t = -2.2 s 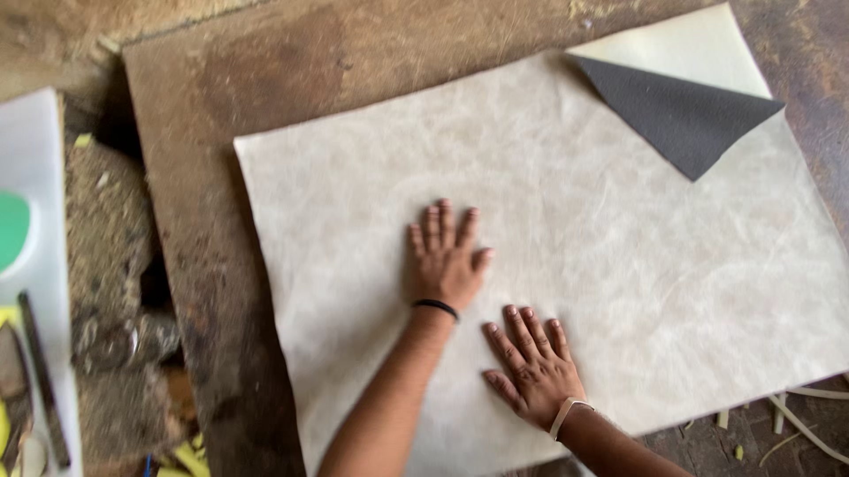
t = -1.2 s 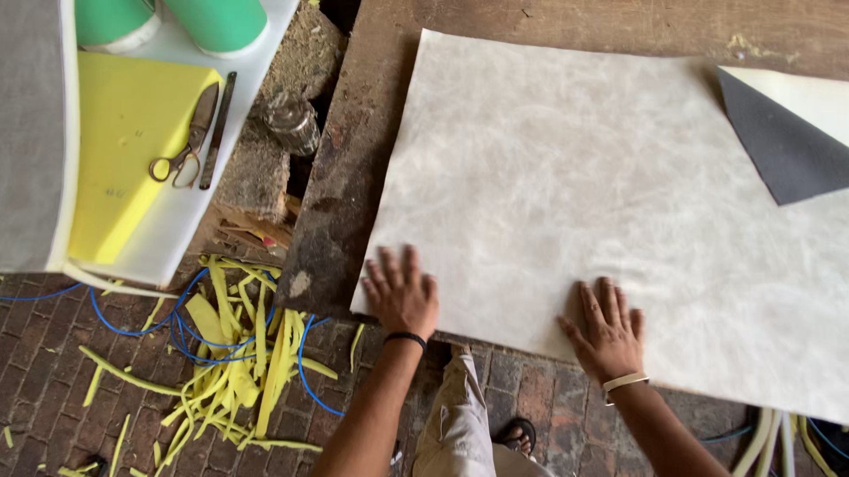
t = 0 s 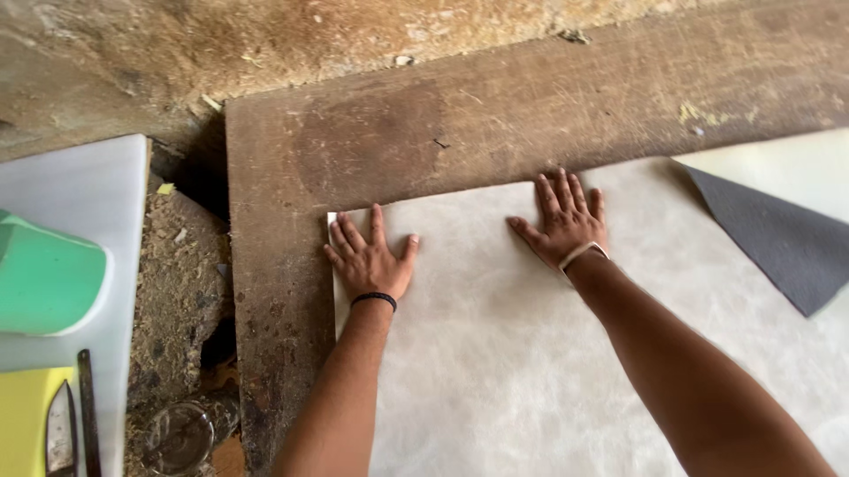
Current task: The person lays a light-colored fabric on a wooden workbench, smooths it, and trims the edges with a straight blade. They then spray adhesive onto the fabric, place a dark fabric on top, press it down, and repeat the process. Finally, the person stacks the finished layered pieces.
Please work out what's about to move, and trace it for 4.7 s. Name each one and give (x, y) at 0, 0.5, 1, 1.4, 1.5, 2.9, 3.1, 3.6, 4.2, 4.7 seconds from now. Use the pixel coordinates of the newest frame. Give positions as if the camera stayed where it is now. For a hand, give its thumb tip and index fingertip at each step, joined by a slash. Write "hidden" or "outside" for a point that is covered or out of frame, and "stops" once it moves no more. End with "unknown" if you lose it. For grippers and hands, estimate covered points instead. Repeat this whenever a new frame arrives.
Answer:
left hand: (415, 234)/(370, 202) (472, 332)/(437, 289) outside outside/(400, 470) outside/(390, 470) (389, 241)/(349, 210) (448, 301)/(420, 263) outside/(414, 467) (439, 469)/(411, 418) (517, 407)/(497, 358)
right hand: (510, 219)/(541, 174) (564, 356)/(597, 311) outside/(597, 466) outside outside (559, 349)/(591, 301) (583, 468)/(620, 415) outside outside outside

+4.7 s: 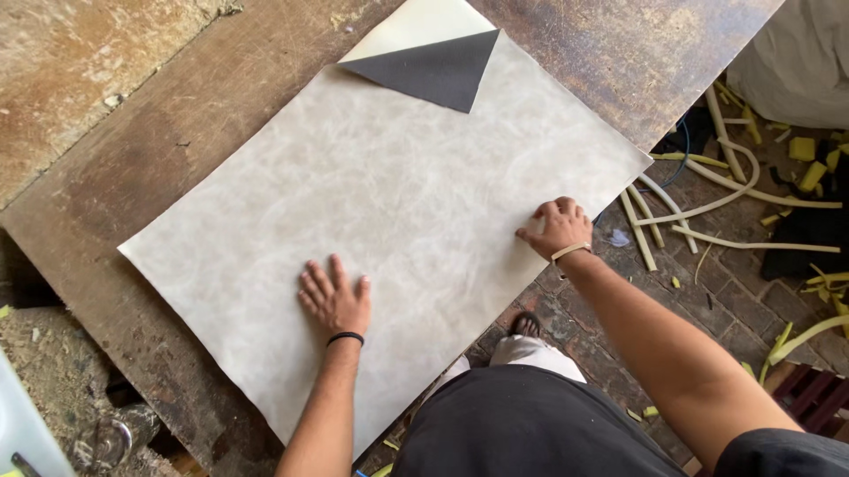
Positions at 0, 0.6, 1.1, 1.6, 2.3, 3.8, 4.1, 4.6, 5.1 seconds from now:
light marbled fabric with dark gray backing: (385, 232) (385, 232) (420, 226) (336, 304) (321, 316) (322, 298) stops
metal spray gun with cup: (122, 435) (122, 435) (122, 435) (122, 435) (122, 435) (99, 433) outside outside (395, 234)
blue air hose: outside outside outside outside outside outside outside outside (447, 391)
left hand: (364, 279)/(330, 255) (468, 261)/(438, 235) (523, 288)/(479, 276) (293, 424)/(283, 435) (389, 360)/(367, 346) (159, 407)/(85, 391) outside outside (407, 335)/(352, 317)
right hand: (517, 233)/(537, 216) (603, 171)/(631, 137) (531, 178)/(528, 167) (411, 282)/(406, 278) (426, 320)/(424, 294) (321, 404)/(308, 370) (284, 429)/(283, 387) outside/(257, 446) (394, 297)/(400, 265)

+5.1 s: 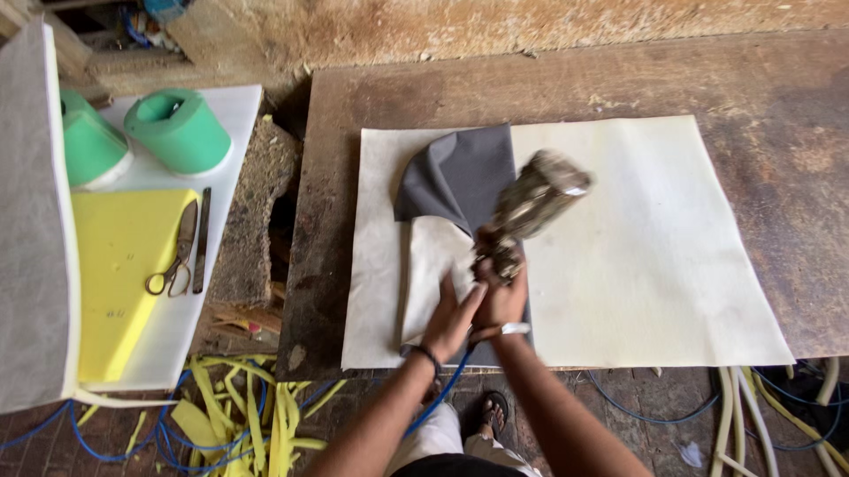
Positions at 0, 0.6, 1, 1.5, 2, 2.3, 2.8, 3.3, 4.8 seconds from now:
metal spray gun with cup: (528, 212) (594, 136) (608, 101) (774, 91) (825, 155) outside (786, 369) (659, 286) (812, 242)
blue air hose: (448, 384) (493, 316) (508, 299) (578, 295) (619, 338) (610, 406) outside (535, 456) (619, 422)
left hand: (484, 283)/(446, 256) (437, 303)/(429, 305) (452, 288)/(448, 287) (518, 308)/(510, 314) (569, 327)/(556, 326) (570, 346)/(557, 337) (504, 400)/(499, 384) (461, 391)/(454, 378) (546, 353)/(531, 337)
right hand: (486, 262)/(504, 246) (557, 171)/(564, 176) (569, 143)/(576, 148) (725, 127)/(730, 129) (778, 194)/(780, 198) (796, 304)/(797, 308) (729, 403)/(729, 405) (630, 346)/(641, 324) (759, 298)/(762, 293)

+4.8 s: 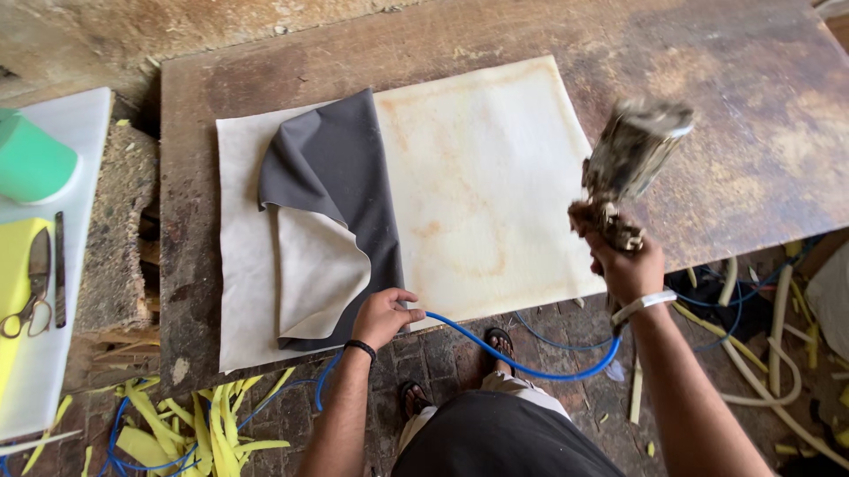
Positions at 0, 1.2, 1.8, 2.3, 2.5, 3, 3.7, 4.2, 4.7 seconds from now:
light marbled fabric with dark gray backing: (308, 225) (308, 225) (308, 225) (308, 225) (308, 225) (308, 225) (308, 225) (308, 225) (330, 233)
metal spray gun with cup: (626, 175) (655, 217) (625, 129) (527, 232) (537, 262) (531, 243) (187, 225) (134, 253) (138, 256)
blue air hose: (524, 370) (547, 357) (543, 343) (497, 411) (488, 425) (473, 424) (205, 455) (217, 423) (217, 423)
left hand: (422, 315)/(412, 303) (507, 306)/(495, 294) (458, 330)/(444, 324) (409, 388)/(395, 368) (395, 413)/(387, 389) (320, 421)/(316, 397) outside/(92, 474) (121, 439)/(134, 431) (239, 355)/(247, 351)
right hand: (591, 234)/(598, 229) (640, 272)/(646, 263) (599, 186)/(600, 167) (523, 295)/(526, 285) (531, 322)/(538, 316) (499, 299)/(505, 295) (174, 276)/(196, 272) (149, 300)/(163, 276) (326, 312)/(346, 302)

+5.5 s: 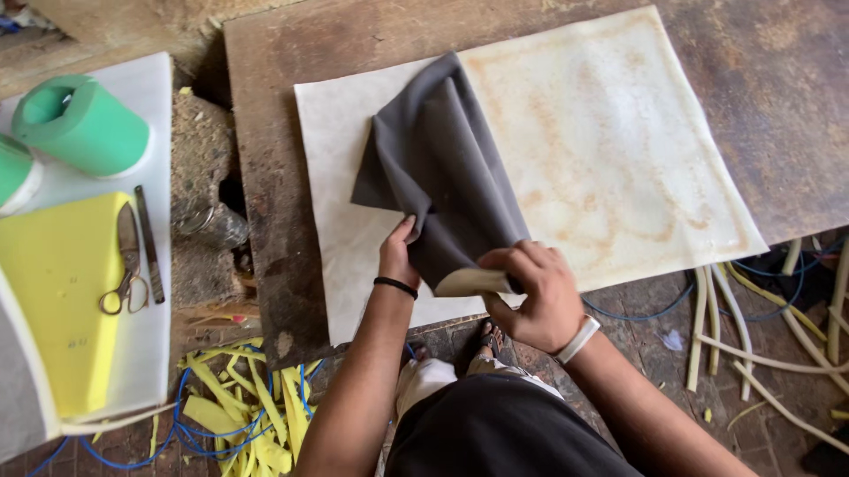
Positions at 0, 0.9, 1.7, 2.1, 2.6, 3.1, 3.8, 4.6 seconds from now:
light marbled fabric with dark gray backing: (411, 192) (488, 199) (484, 205) (480, 223) (482, 206) (549, 157) (525, 169) (480, 166)
left hand: (406, 210)/(426, 206) (548, 252)/(532, 224) (753, 242)/(768, 208) (643, 260)/(632, 226) (541, 202)/(519, 204) (675, 24)/(663, 28) (660, 58)/(649, 63) (492, 68)/(467, 43)
right hand: (503, 296)/(493, 272) (844, 272)/outside (748, 250)/(754, 254) (735, 256)/(746, 260) (749, 252)/(755, 239) (534, 222)/(527, 189) (576, 164)/(567, 130) (596, 14)/outside

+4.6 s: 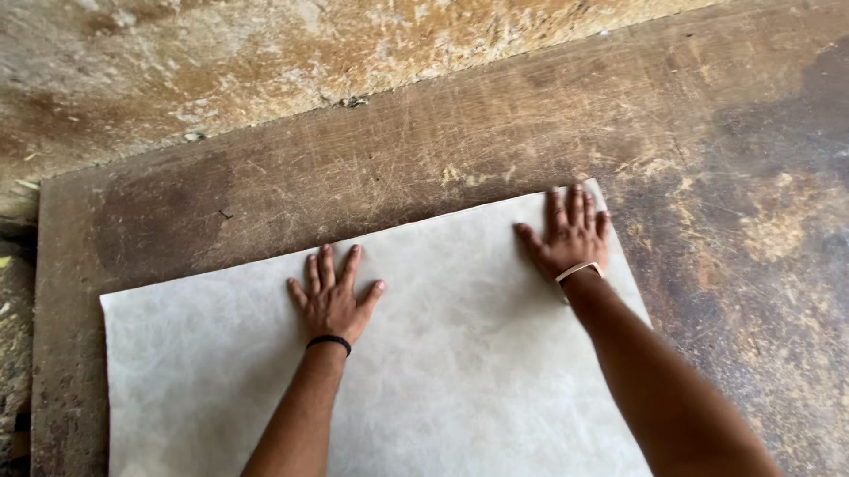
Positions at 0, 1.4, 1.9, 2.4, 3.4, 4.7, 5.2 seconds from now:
left hand: (382, 284)/(354, 244) (547, 272)/(508, 225) (552, 365)/(522, 313) outside (454, 421)/(432, 369) (479, 285)/(455, 241) outside
right hand: (521, 225)/(557, 187) (558, 208)/(614, 177) (592, 376)/(659, 344) outside (553, 347)/(613, 305) (606, 450)/(681, 432) outside

